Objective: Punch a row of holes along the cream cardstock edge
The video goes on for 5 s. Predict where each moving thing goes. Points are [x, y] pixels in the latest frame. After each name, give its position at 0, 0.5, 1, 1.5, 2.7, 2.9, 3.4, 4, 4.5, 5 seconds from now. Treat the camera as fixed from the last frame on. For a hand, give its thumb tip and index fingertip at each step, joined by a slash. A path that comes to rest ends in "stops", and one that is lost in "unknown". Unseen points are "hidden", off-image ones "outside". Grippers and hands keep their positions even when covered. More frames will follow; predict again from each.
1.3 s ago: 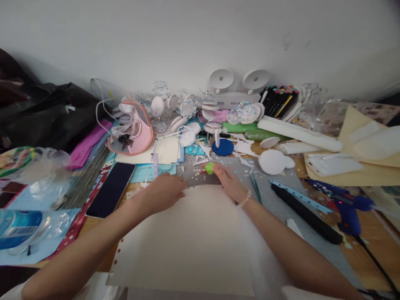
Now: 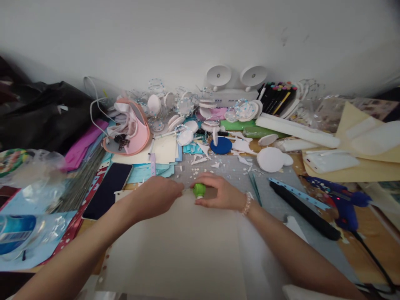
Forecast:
small green craft punch: [199, 190] [200, 189] [197, 193] [196, 191] [198, 187] [205, 175] [210, 164] [209, 165] [207, 168] [206, 196]
left hand: [178, 192]/[174, 197] [177, 192]/[172, 198] [174, 190]/[170, 196] [186, 203]/[182, 192] [183, 195]/[178, 197] [181, 197]/[177, 199] [184, 191]/[180, 199] [187, 196]/[180, 204] [188, 197]/[184, 202] [207, 207]/[204, 190]
right hand: [196, 204]/[191, 190] [196, 203]/[191, 188] [194, 206]/[191, 191] [193, 201]/[193, 191] [194, 199]/[194, 186] [200, 181]/[198, 172] [215, 161]/[204, 165] [204, 173]/[205, 160] [204, 176]/[205, 165] [206, 200]/[209, 198]

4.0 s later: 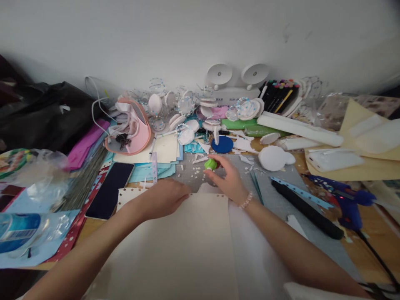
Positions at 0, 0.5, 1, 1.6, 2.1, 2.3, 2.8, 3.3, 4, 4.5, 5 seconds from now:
small green craft punch: [211, 164] [208, 167] [208, 194] [204, 176] [196, 186] [195, 189] [194, 192] [195, 192] [198, 192] [198, 193] [198, 189]
cream cardstock sheet: [168, 242] [167, 241] [170, 242] [166, 243] [159, 234] [158, 232] [158, 231] [159, 232] [163, 233] [161, 231] [167, 239]
left hand: [188, 195]/[182, 203] [189, 196]/[186, 201] [208, 206]/[205, 189] [188, 198]/[188, 193] [183, 188]/[185, 192] [184, 188]/[186, 192] [183, 188]/[185, 192] [184, 188]/[187, 193] [199, 201]/[189, 192] [195, 200]/[190, 194] [192, 199]/[186, 192]
right hand: [205, 172]/[206, 159] [206, 175]/[206, 164] [208, 199]/[210, 197] [205, 184]/[201, 171] [196, 195]/[189, 181] [196, 198]/[187, 184] [192, 205]/[188, 187] [191, 204]/[191, 191] [197, 200]/[197, 192] [199, 199]/[197, 193] [194, 201]/[194, 187]

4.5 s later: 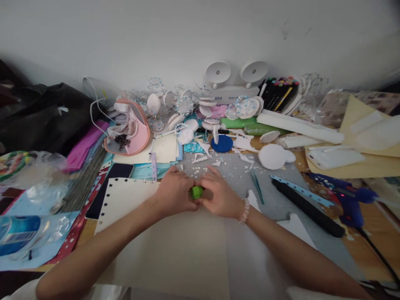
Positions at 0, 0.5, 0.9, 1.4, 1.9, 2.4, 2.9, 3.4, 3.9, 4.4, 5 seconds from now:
small green craft punch: [198, 193] [198, 189] [211, 165] [213, 164] [201, 188] [199, 189] [198, 191] [197, 195] [198, 192] [208, 167] [200, 183]
cream cardstock sheet: [161, 232] [167, 239] [166, 240] [168, 242] [159, 241] [159, 241] [159, 241] [162, 244] [163, 243] [164, 242] [165, 236]
left hand: [195, 200]/[190, 194] [192, 199]/[185, 192] [187, 195]/[184, 198] [189, 195]/[184, 201] [184, 192]/[179, 200] [184, 194]/[179, 200] [185, 195]/[180, 198] [202, 204]/[191, 194] [202, 209]/[191, 187] [193, 195]/[186, 196] [189, 192]/[183, 198]
right hand: [199, 199]/[196, 193] [194, 201]/[194, 187] [212, 165]/[205, 171] [214, 164]/[208, 165] [198, 200]/[195, 185] [196, 202]/[193, 185] [194, 204]/[195, 190] [202, 199]/[199, 196] [196, 202]/[197, 192] [207, 171]/[203, 165] [198, 195]/[196, 180]

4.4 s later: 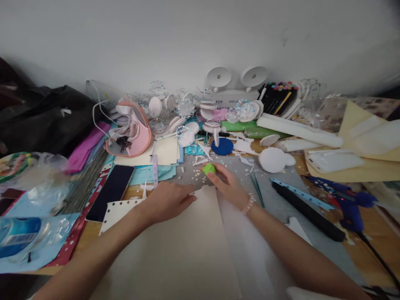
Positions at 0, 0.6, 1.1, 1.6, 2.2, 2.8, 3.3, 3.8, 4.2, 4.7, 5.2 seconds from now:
small green craft punch: [209, 169] [201, 185] [200, 187] [200, 187] [198, 188] [198, 191] stops
cream cardstock sheet: [165, 245] [164, 232] [160, 230] [161, 229] [159, 230] [160, 231] [160, 231] [161, 232] [162, 235] [166, 244] [163, 254]
left hand: [194, 197]/[187, 198] [190, 194]/[184, 200] [188, 194]/[181, 201] [188, 194]/[182, 201] [188, 196]/[184, 202] [186, 195]/[184, 200] [187, 194]/[184, 201] [188, 195]/[185, 200] [186, 193]/[182, 199] [204, 208]/[194, 190] [207, 206]/[196, 190]
right hand: [208, 173]/[204, 168] [199, 197]/[197, 183] [197, 198]/[194, 185] [198, 197]/[195, 185] [196, 200]/[194, 186] [196, 204]/[195, 190] [196, 205]/[194, 190] [195, 207]/[196, 193] [194, 203]/[196, 192] [197, 203]/[197, 194] [199, 200]/[199, 194]

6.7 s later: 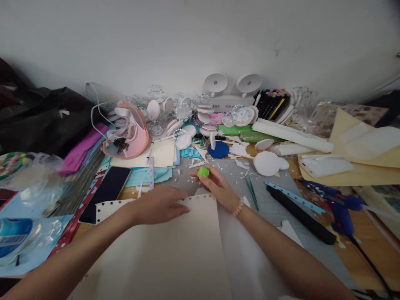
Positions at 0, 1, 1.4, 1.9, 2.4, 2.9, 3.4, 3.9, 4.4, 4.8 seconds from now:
small green craft punch: [203, 172] [216, 178] [208, 164] [192, 193] [182, 195] [185, 194] [182, 193] [183, 198] [181, 192] [182, 194]
cream cardstock sheet: [155, 250] [145, 260] [145, 260] [156, 249] stops
teal tweezers: [252, 192] [252, 192] [252, 192] [252, 192] [250, 182] [226, 173] [219, 175] [213, 181] [211, 185] [209, 190]
left hand: [187, 209]/[180, 212] [179, 221]/[170, 226] [179, 220]/[169, 224] [191, 209]/[189, 189] [187, 206]/[186, 188] [187, 204]/[188, 187] [185, 204]/[185, 187] [184, 210]/[185, 190] [185, 202]/[181, 187] [186, 203]/[183, 189]
right hand: [200, 176]/[198, 171] [221, 181]/[205, 167] [210, 173]/[207, 159] [189, 201]/[192, 193] [248, 187]/[248, 182] [223, 183]/[221, 169] [217, 176]/[216, 176] [214, 179]/[210, 181] [207, 187]/[203, 184] [201, 194]/[197, 189]

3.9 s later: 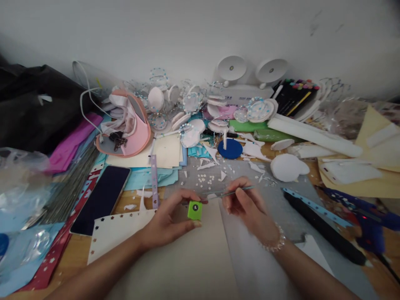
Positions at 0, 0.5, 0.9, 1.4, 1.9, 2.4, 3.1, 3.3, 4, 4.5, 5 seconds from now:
small green craft punch: [195, 211] [192, 203] [193, 205] [193, 205] [194, 205] [195, 206] [194, 204] [193, 203] [195, 204] [182, 188] [188, 199]
teal tweezers: [233, 193] [231, 199] [228, 204] [228, 204] [227, 204] [226, 200] [229, 208] [231, 202] [234, 212] [235, 178] [237, 192]
left hand: [197, 225]/[198, 201] [197, 214]/[192, 197] [198, 216]/[194, 199] [199, 214]/[195, 200] [199, 215]/[195, 200] [199, 216]/[196, 200] [197, 214]/[196, 199] [199, 212]/[197, 194] [196, 208]/[196, 195] [178, 190]/[188, 182] [195, 209]/[192, 191]
right hand: [235, 191]/[229, 192] [227, 201]/[223, 197] [217, 208]/[214, 203] [217, 207]/[214, 203] [218, 209]/[213, 204] [221, 201]/[218, 201] [219, 212]/[212, 207] [221, 205]/[216, 201] [225, 208]/[228, 210] [237, 172]/[231, 174] [224, 191]/[221, 189]

